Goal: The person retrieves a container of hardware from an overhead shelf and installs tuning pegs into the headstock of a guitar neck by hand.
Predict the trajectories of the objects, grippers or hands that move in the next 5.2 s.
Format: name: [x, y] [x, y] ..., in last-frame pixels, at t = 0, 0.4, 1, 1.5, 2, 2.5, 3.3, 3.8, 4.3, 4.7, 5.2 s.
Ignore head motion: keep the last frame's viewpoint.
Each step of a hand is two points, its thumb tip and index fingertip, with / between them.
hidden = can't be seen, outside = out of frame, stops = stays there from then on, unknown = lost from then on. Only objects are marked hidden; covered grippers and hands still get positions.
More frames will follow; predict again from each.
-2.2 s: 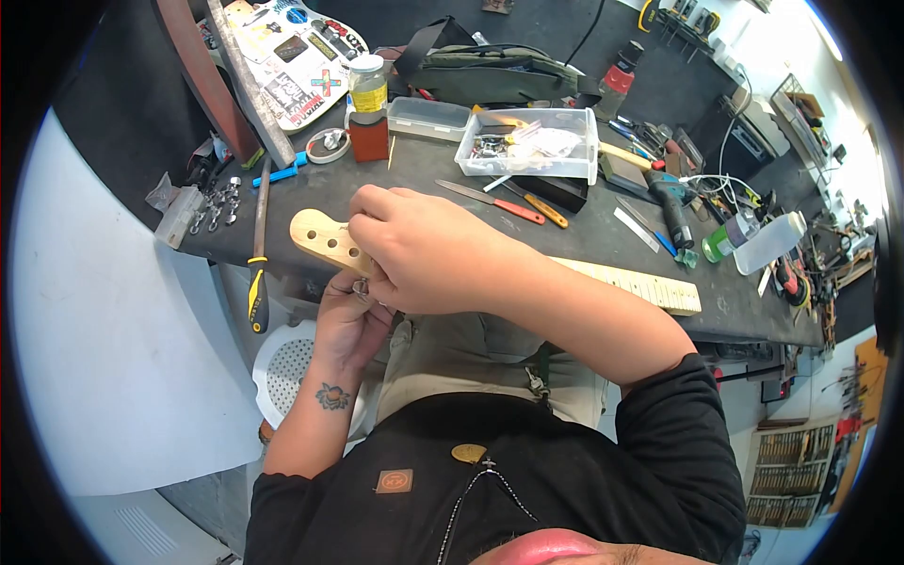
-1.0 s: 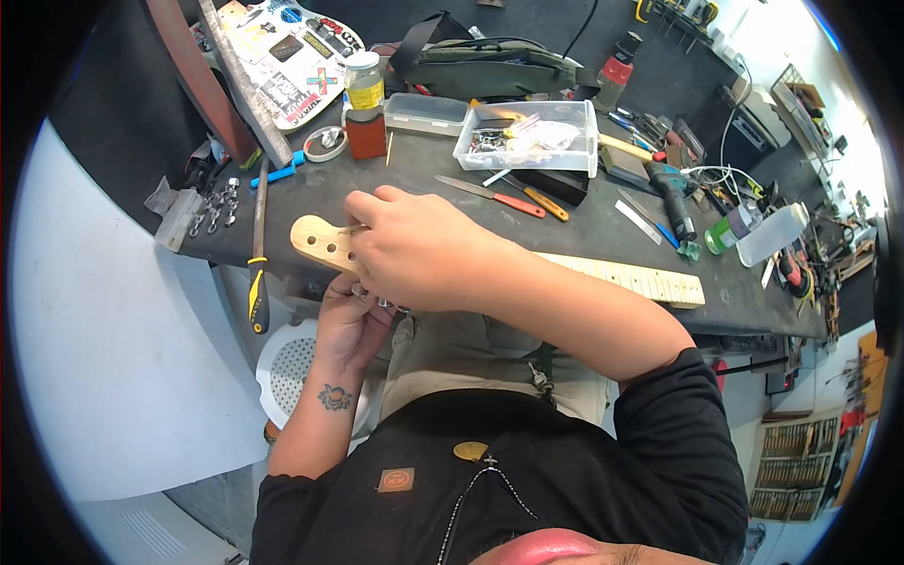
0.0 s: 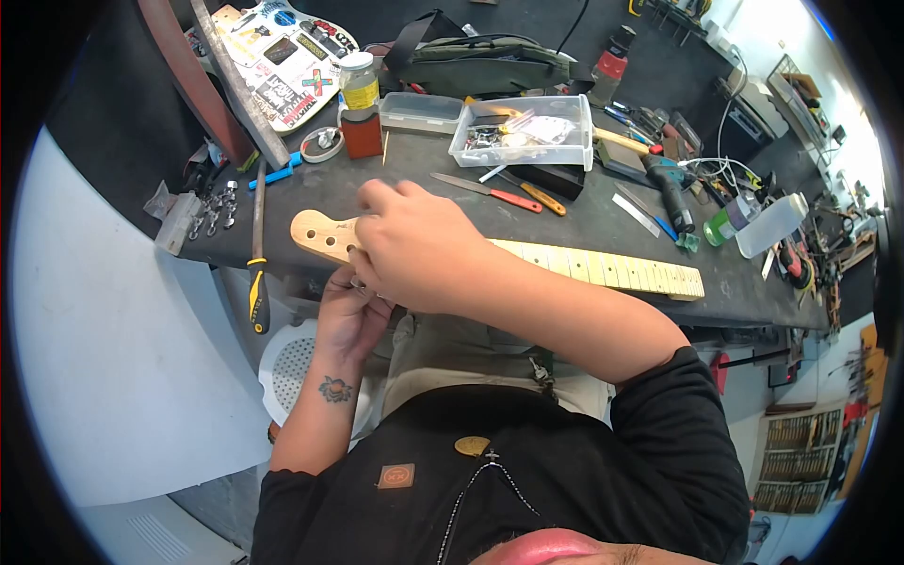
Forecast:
wooden guitar neck: [528, 256] [437, 253] [550, 259] stops
chrome tuning peg: [357, 282] [369, 269] [407, 245] [407, 245] [407, 245] [407, 245] [407, 245] hidden hidden hidden hidden
chrome tuning peg: hidden hidden hidden hidden [474, 137] [417, 199] [397, 213] [396, 224] [405, 208] [442, 208] [420, 226]
left hand: [368, 277]/[373, 257] [375, 275]/[381, 255] [436, 344]/[445, 338] [426, 342]/[435, 336] [455, 309]/[465, 285] [403, 204]/[414, 193] [383, 199]/[394, 204] [378, 207]/[396, 206] [391, 217]/[395, 194] [440, 240]/[427, 187] [431, 252]/[416, 237]
right hand: [375, 268]/[379, 235] [449, 269]/[420, 220] [482, 162]/[477, 144] [489, 136]/[485, 125] [487, 143]/[485, 130] [436, 194]/[448, 187] [412, 184]/[427, 205] [415, 201]/[413, 195] [417, 213]/[422, 202] [455, 209]/[449, 197] [434, 228]/[439, 211]

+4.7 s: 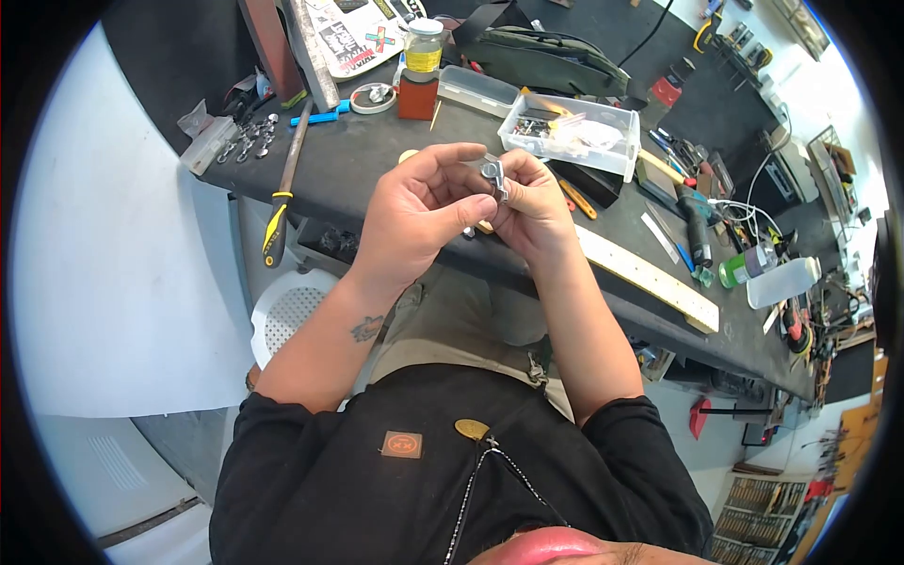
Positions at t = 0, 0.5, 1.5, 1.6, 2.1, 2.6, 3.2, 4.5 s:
chrome tuning peg: [493, 177] [468, 189] [458, 201] [459, 200] [453, 199] [451, 205] [453, 193] [407, 216]
left hand: [488, 204]/[485, 152] [474, 215]/[463, 198] [448, 202]/[456, 191] [452, 204]/[460, 184] [448, 193]/[453, 198] [442, 191]/[444, 198] [452, 188]/[454, 176] [402, 209]/[410, 200]
right hand: [505, 180]/[501, 169] [480, 195]/[488, 180] [474, 198]/[476, 200] [479, 195]/[480, 197] [470, 210]/[465, 202] [460, 198]/[459, 195] [471, 189]/[468, 182] [488, 214]/[508, 191]

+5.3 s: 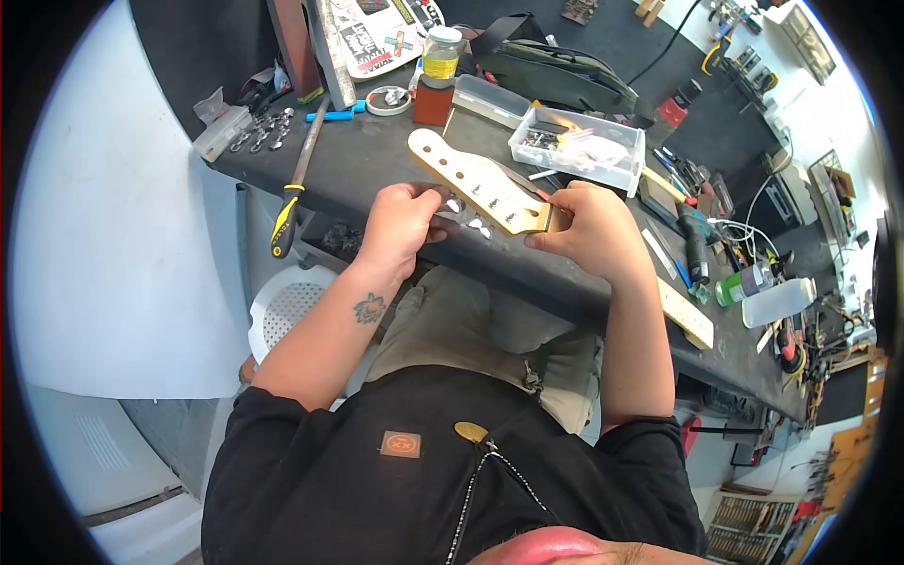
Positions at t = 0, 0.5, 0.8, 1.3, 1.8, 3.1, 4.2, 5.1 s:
wooden guitar neck: [551, 218] [545, 221] [562, 236] [560, 237] [496, 227] [605, 259] [596, 252] [588, 249]
right hand: [538, 242]/[555, 216] [530, 244]/[554, 217] [570, 172]/[561, 166] [530, 175]/[530, 156] [461, 185]/[447, 164] [459, 191]/[466, 180] [451, 184]/[461, 176] [451, 177]/[465, 178]

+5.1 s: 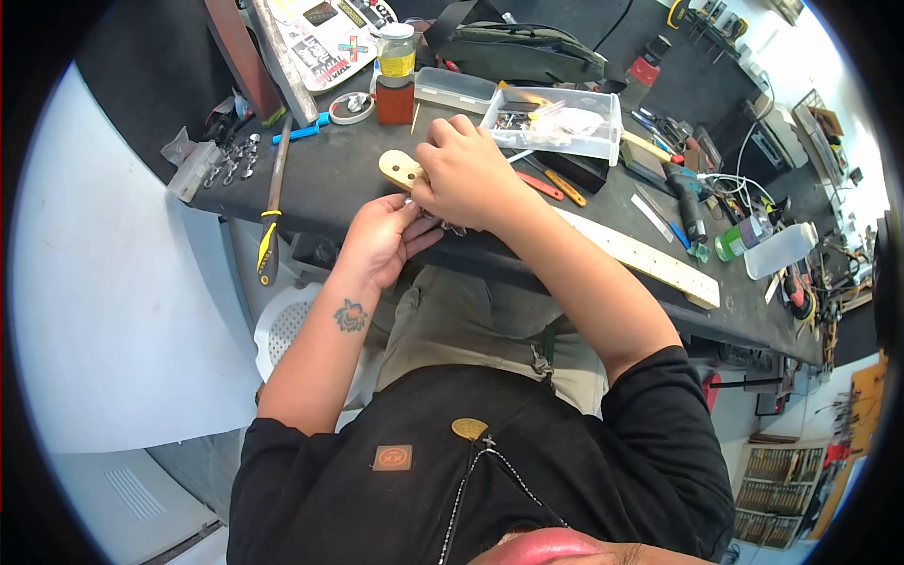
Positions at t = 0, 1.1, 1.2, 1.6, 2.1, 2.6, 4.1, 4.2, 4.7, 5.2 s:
wooden guitar neck: [576, 226] [553, 227] stops
chrome tuning peg: [411, 202] [425, 222] [425, 222] [425, 222] [425, 222] [425, 222] hidden hidden hidden hidden
chrome tuning peg: hidden hidden hidden hidden hidden [513, 86] [441, 224] [445, 209] [430, 172] [419, 175]
left hand: [418, 198]/[433, 200] [420, 206]/[427, 215] [419, 207]/[419, 217] [410, 207]/[378, 200] [408, 208]/[379, 205] [404, 197]/[387, 198] [429, 227]/[445, 229] [432, 214]/[449, 221] [418, 175]/[436, 190] [414, 177]/[436, 192]
right hand: [422, 176]/[437, 174] [477, 126]/[483, 119] [503, 123]/[501, 115] [513, 135]/[494, 129] [516, 130]/[507, 121] [517, 84]/[515, 80] [461, 234]/[471, 225] [458, 221]/[470, 214] [446, 176]/[455, 170] [439, 174]/[448, 176]

